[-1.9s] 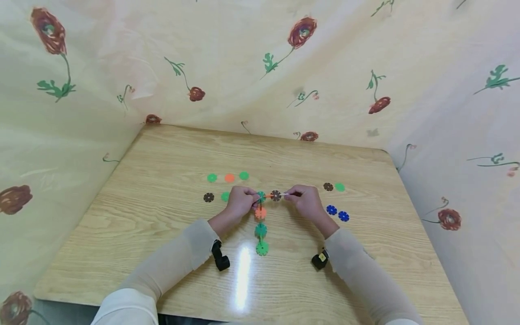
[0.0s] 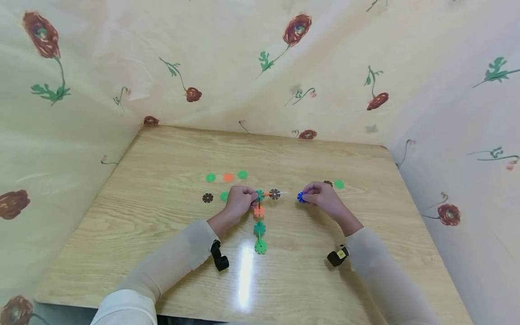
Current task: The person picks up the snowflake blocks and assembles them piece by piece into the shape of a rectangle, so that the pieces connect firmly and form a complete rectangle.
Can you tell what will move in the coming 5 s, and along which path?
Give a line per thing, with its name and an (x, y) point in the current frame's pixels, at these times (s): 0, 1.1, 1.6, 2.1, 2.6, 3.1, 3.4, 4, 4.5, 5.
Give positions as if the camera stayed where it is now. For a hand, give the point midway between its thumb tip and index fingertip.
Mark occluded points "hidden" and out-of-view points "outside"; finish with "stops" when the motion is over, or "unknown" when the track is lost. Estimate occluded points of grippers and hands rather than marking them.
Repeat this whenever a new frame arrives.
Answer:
blue snowflake block: (301, 197) (288, 196) (287, 195) (288, 193) (289, 195) stops
blue snowflake block: (343, 214) (343, 214) (342, 214) (342, 213) (312, 204) (298, 198) stops
right hand: (311, 196) (297, 193) (324, 195) (350, 214) (322, 205) (308, 199) (305, 200) (304, 200) (309, 196) (310, 197)

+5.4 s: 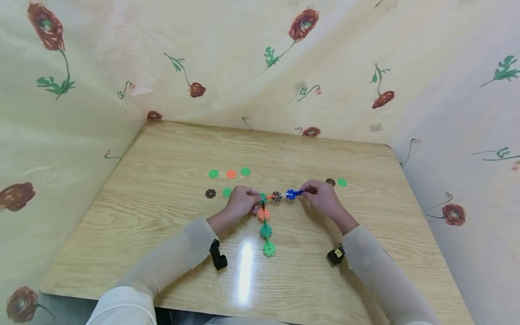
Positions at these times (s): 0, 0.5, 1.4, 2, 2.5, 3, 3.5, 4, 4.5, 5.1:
snowflake block assembly: (263, 215) (276, 230) (282, 247) (275, 252) (281, 244) stops
white snowflake block: (284, 196) (283, 203) (273, 217) (271, 220) (271, 214) (267, 213) stops
blue snowflake block: (291, 195) (289, 198) (275, 209) (275, 212) (272, 205) (268, 205) stops
blue snowflake block: (298, 192) (294, 193) (278, 202) (283, 196) (298, 196) (282, 203) (277, 206) stops
brown snowflake block: (330, 181) (330, 181) (330, 181) (330, 181) (330, 181) (330, 181) (330, 181) (330, 181) (330, 180) (294, 201)
left hand: (270, 198) (275, 217) (282, 211) (281, 213) (279, 208) (274, 207) stops
right hand: (310, 193) (304, 192) (283, 204) (284, 204) (298, 196) (286, 205) (283, 209) (286, 209) (339, 180) (303, 199)

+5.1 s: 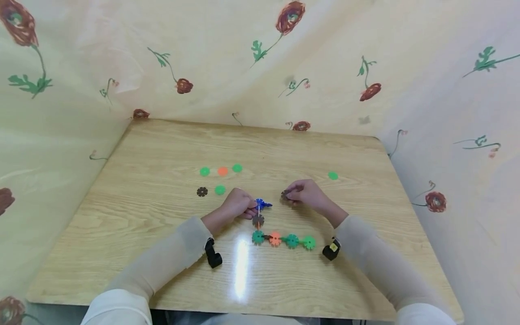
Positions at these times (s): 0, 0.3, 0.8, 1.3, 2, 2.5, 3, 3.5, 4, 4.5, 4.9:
brown snowflake block: (286, 196) (281, 202) (277, 207) stops
green snowflake block: (333, 175) (333, 175) (333, 175) (333, 175) (333, 175) (333, 175) (326, 178) (319, 180) (285, 205) stops
right hand: (295, 194) (290, 200) (287, 206) (284, 205) stops

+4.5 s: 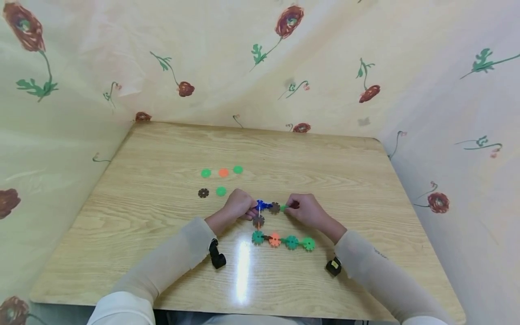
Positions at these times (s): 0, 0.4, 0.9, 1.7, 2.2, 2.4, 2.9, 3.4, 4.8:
green snowflake block: (238, 169) (238, 169) (238, 169) (238, 169) (242, 173) (264, 176) (296, 205) (294, 209) (291, 210)
right hand: (293, 211) (291, 210) (290, 212) (247, 169) (255, 173) (272, 177) (305, 205) (304, 208) (300, 211)

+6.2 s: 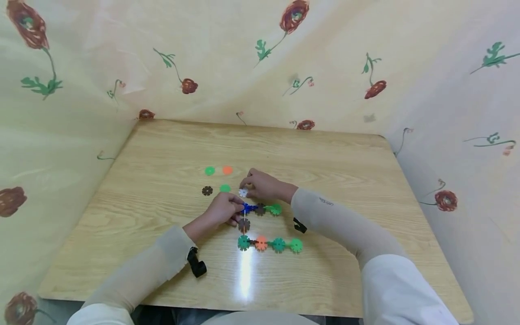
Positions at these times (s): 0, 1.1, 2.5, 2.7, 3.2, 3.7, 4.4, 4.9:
white snowflake block: (243, 192) (293, 202) (289, 208) (288, 207) (288, 207) (288, 207) (287, 207) (283, 207)
left hand: (253, 206) (253, 207) (255, 204) (255, 203) (255, 207) (255, 207) (253, 205) (274, 208)
right hand: (252, 193) (301, 203) (294, 211) (294, 211) (294, 209) (293, 210) (291, 210) (288, 211)

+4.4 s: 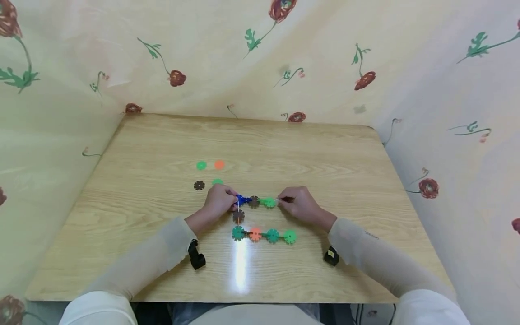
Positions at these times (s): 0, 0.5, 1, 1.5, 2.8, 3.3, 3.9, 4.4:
green snowflake block: (270, 202) (265, 203) (267, 203) (262, 201) stops
green snowflake block: (218, 182) (218, 182) (218, 182) (218, 182) (218, 182) (216, 183) (241, 180) (278, 192)
left hand: (246, 199) (267, 201) (274, 209) (268, 208) (237, 203) (237, 203) (237, 203) (260, 200)
right hand: (283, 203) (281, 203) (281, 205) (276, 201) (239, 179) (222, 183) (249, 178) (286, 189)

